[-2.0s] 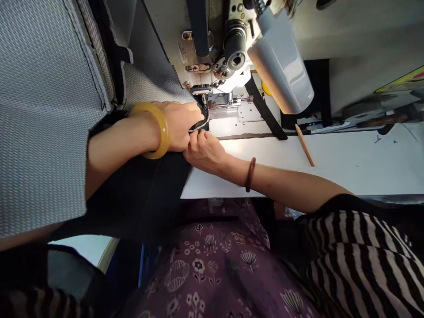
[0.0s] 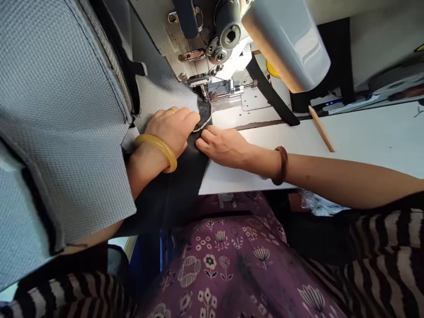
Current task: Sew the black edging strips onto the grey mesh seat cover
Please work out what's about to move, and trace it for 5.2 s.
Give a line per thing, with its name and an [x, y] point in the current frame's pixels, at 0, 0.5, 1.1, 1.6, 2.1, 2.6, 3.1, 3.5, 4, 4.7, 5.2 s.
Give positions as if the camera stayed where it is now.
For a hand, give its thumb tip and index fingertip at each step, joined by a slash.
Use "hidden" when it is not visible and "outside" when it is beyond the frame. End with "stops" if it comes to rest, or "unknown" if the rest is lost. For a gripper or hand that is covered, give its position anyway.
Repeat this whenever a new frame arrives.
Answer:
grey mesh seat cover: [73, 133] [81, 126] [77, 128] [74, 110] [69, 107] [94, 122] [82, 121] [61, 113] [70, 127] [73, 129] [74, 133]
black leather edging strip: [179, 177] [177, 183] [177, 177] [173, 184] [170, 149] [206, 162] [199, 193] [195, 192] [194, 195] stops
left hand: [183, 125]/[191, 125] [197, 120]/[199, 122] [195, 120]/[198, 127] [200, 124]/[204, 126] [171, 191]/[189, 186] [215, 188]/[227, 190] [181, 147]/[194, 135] [196, 116]/[202, 108] [184, 118]/[193, 113] [182, 123]/[198, 115] [185, 125]/[190, 130]
right hand: [205, 141]/[201, 144] [209, 132]/[205, 139] [210, 129]/[208, 136] [208, 123]/[201, 124] [209, 116]/[197, 112] [211, 138]/[195, 124] [213, 139]/[194, 125] [211, 141]/[195, 125] [211, 138]/[193, 127] [209, 136]/[193, 128] [206, 138]/[194, 132]

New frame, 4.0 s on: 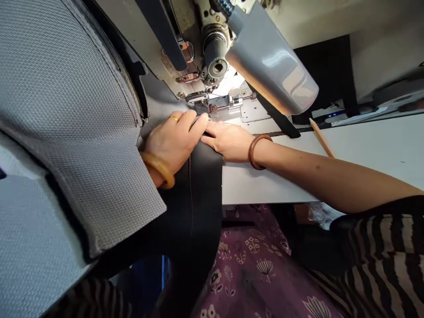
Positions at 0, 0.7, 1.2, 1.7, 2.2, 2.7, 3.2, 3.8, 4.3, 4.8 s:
grey mesh seat cover: [86, 141] [89, 143] [90, 146] [80, 141] [87, 149] [98, 155] [103, 155] [105, 146] [108, 163] [113, 162]
left hand: [187, 130]/[196, 123] [185, 134]/[201, 125] [188, 136]/[193, 139] [185, 137]/[199, 131] [196, 125]/[201, 117] [195, 129]/[195, 130] [197, 127]/[198, 126] [194, 122]/[199, 121] [204, 125]/[206, 128] [204, 124]/[205, 126]
right hand: [214, 147]/[196, 136] [211, 145]/[196, 137] [209, 146]/[198, 141] [210, 146]/[200, 140] [209, 145]/[195, 135] [211, 142]/[198, 135] [210, 142]/[200, 136] [215, 140]/[207, 137] [215, 138]/[208, 136] [215, 134]/[208, 133]

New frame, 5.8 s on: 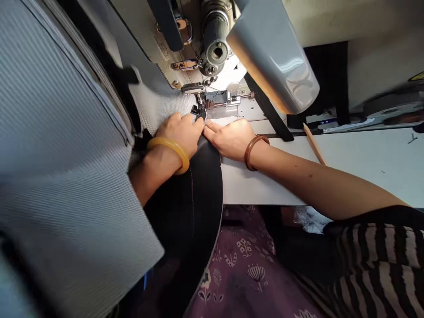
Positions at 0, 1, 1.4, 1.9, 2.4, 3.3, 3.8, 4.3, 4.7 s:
grey mesh seat cover: [76, 163] [74, 157] [78, 151] [71, 162] [71, 151] [84, 167] [87, 166] [86, 167] [81, 168]
black leather edging strip: [193, 208] [187, 207] [191, 206] [190, 206] [191, 202] [198, 205] [193, 206] [190, 207] [198, 218]
left hand: [187, 130]/[196, 122] [186, 127]/[192, 127] [186, 125]/[189, 125] [190, 131]/[195, 118] [185, 120]/[187, 116] [194, 122]/[198, 124] [194, 124]/[195, 126] [199, 123]/[197, 124] [193, 121]/[193, 122]
right hand: [211, 135]/[202, 129] [206, 138]/[196, 130] [209, 142]/[198, 132] [207, 141]/[197, 135] [208, 144]/[198, 138] [208, 139]/[196, 130] [206, 137]/[194, 132] [205, 140]/[196, 136] [205, 151]/[196, 141]

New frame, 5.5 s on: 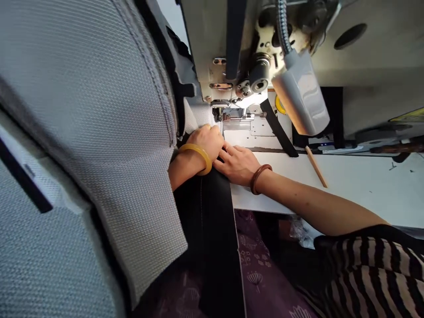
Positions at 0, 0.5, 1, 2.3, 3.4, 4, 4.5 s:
grey mesh seat cover: [106, 159] [160, 117] [101, 123] [109, 128] [125, 113] [118, 116] [119, 128]
black leather edging strip: [211, 225] [216, 213] [215, 206] [213, 212] [207, 209] [220, 213] [220, 202]
left hand: [214, 138]/[214, 141] [174, 118]/[171, 111] [54, 205]/[50, 161] [181, 207]/[191, 190] [205, 148]/[205, 145] [214, 144]/[213, 144] [199, 202]/[209, 174]
right hand: [219, 162]/[213, 161] [222, 177]/[206, 158] [220, 181]/[202, 158] [215, 173]/[206, 159] [215, 167]/[206, 159] [218, 160]/[212, 155] [225, 179]/[213, 166]

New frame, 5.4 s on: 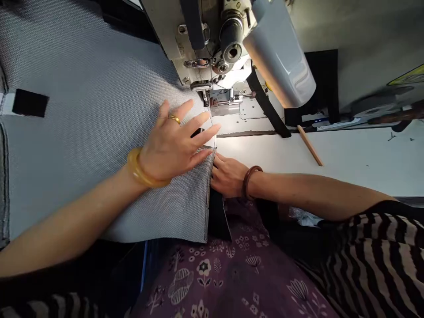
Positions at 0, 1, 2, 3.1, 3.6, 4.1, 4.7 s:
grey mesh seat cover: [103, 124] [107, 136] hidden [101, 111] [105, 123] [103, 106] [103, 103]
black leather edging strip: [219, 212] [214, 212] [216, 216] [208, 192] [216, 189] [208, 184] [212, 178]
left hand: [209, 148]/[212, 135] [195, 149]/[202, 144] unknown
right hand: [208, 181]/[208, 178] [205, 187]/[202, 185] [207, 177]/[216, 183] [204, 163]/[203, 164] [207, 159]/[210, 167] [203, 159]/[206, 164] [207, 156]/[207, 161]

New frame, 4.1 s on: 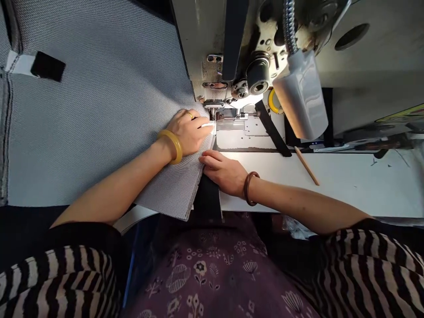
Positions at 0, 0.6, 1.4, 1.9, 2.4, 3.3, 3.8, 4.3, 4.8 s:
grey mesh seat cover: [106, 110] [108, 108] [108, 106] [114, 107] [111, 109] [107, 112] [105, 107] [104, 109] [108, 106]
black leather edging strip: [209, 196] [213, 190] [213, 187] [200, 192] [211, 189] [212, 179] [210, 177] [214, 173] [198, 177]
left hand: [205, 130]/[209, 131] [207, 135]/[211, 132] [191, 203]/[206, 163] [196, 168]/[201, 163] unknown
right hand: [205, 171]/[207, 175] [210, 168]/[208, 173] [213, 171]/[207, 166] [202, 178]/[191, 170] [205, 188]/[203, 186] [207, 188]/[203, 181] [209, 185]/[203, 178] [212, 184]/[205, 173] [206, 178]/[197, 170]

